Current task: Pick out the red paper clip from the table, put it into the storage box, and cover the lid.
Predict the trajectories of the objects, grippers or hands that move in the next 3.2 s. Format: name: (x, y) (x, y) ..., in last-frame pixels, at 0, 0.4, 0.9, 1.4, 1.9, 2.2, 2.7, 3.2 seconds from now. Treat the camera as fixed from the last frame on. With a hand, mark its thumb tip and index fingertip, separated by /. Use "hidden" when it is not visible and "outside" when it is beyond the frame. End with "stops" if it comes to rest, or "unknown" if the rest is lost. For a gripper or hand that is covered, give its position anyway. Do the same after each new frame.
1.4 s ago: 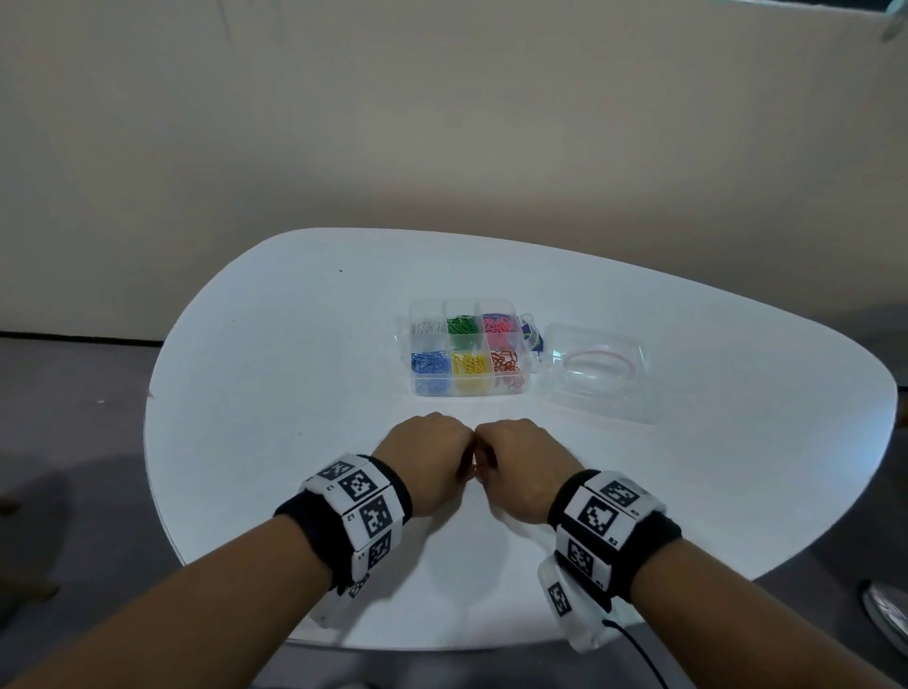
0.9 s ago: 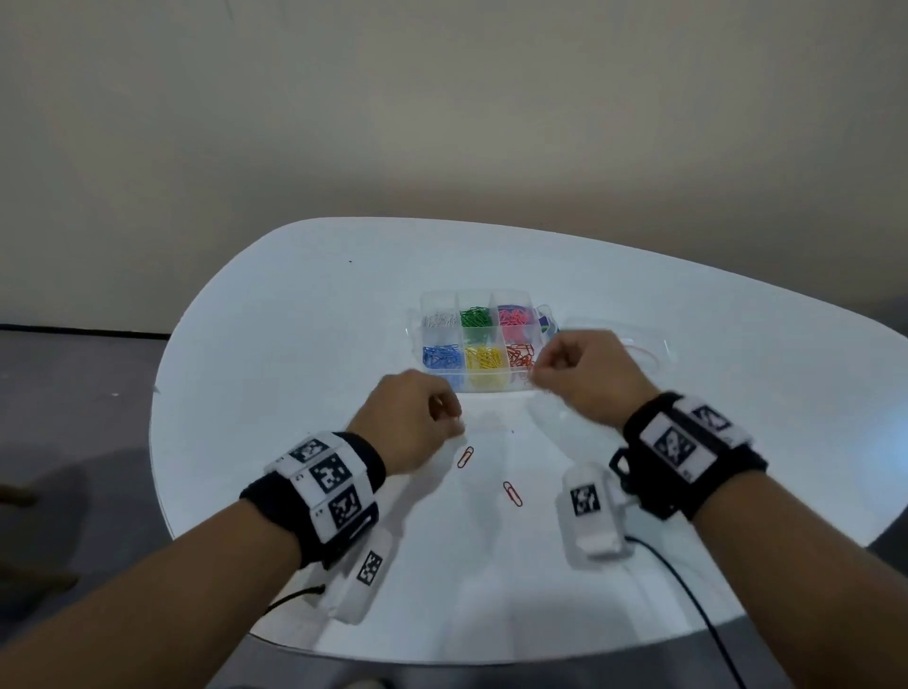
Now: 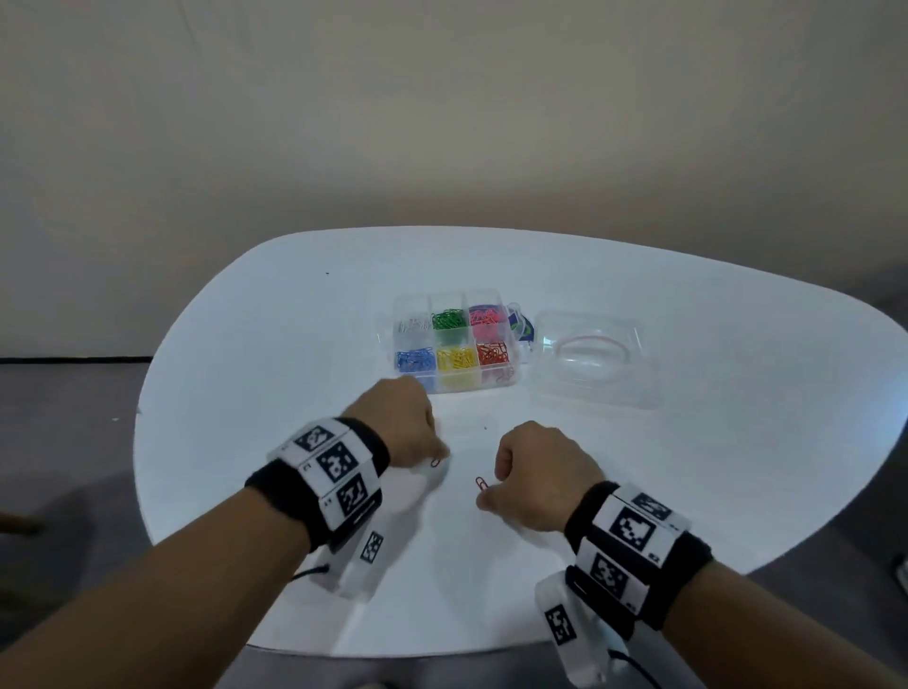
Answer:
clear plastic lid with handle: (596, 358) (596, 358) (596, 358) (598, 342) (417, 365) (419, 356) (438, 353) (439, 353)
clear storage box of colored clips: (454, 344) (454, 344) (454, 344) (430, 341) (399, 387) (390, 376) (401, 372) (409, 372)
left hand: (451, 442)/(431, 444) (434, 441)/(429, 441) (491, 317)/(489, 335) (393, 344)/(384, 338) (367, 375)/(383, 385) (364, 365)/(381, 372) (386, 358)/(374, 354) (378, 357)/(371, 353)
right hand: (481, 493)/(500, 476) (481, 462)/(483, 464) (565, 325)/(576, 332) (623, 322)/(620, 324) (438, 350)/(420, 349) (439, 340)/(418, 337) (487, 322)/(513, 327) (498, 338)/(517, 360)

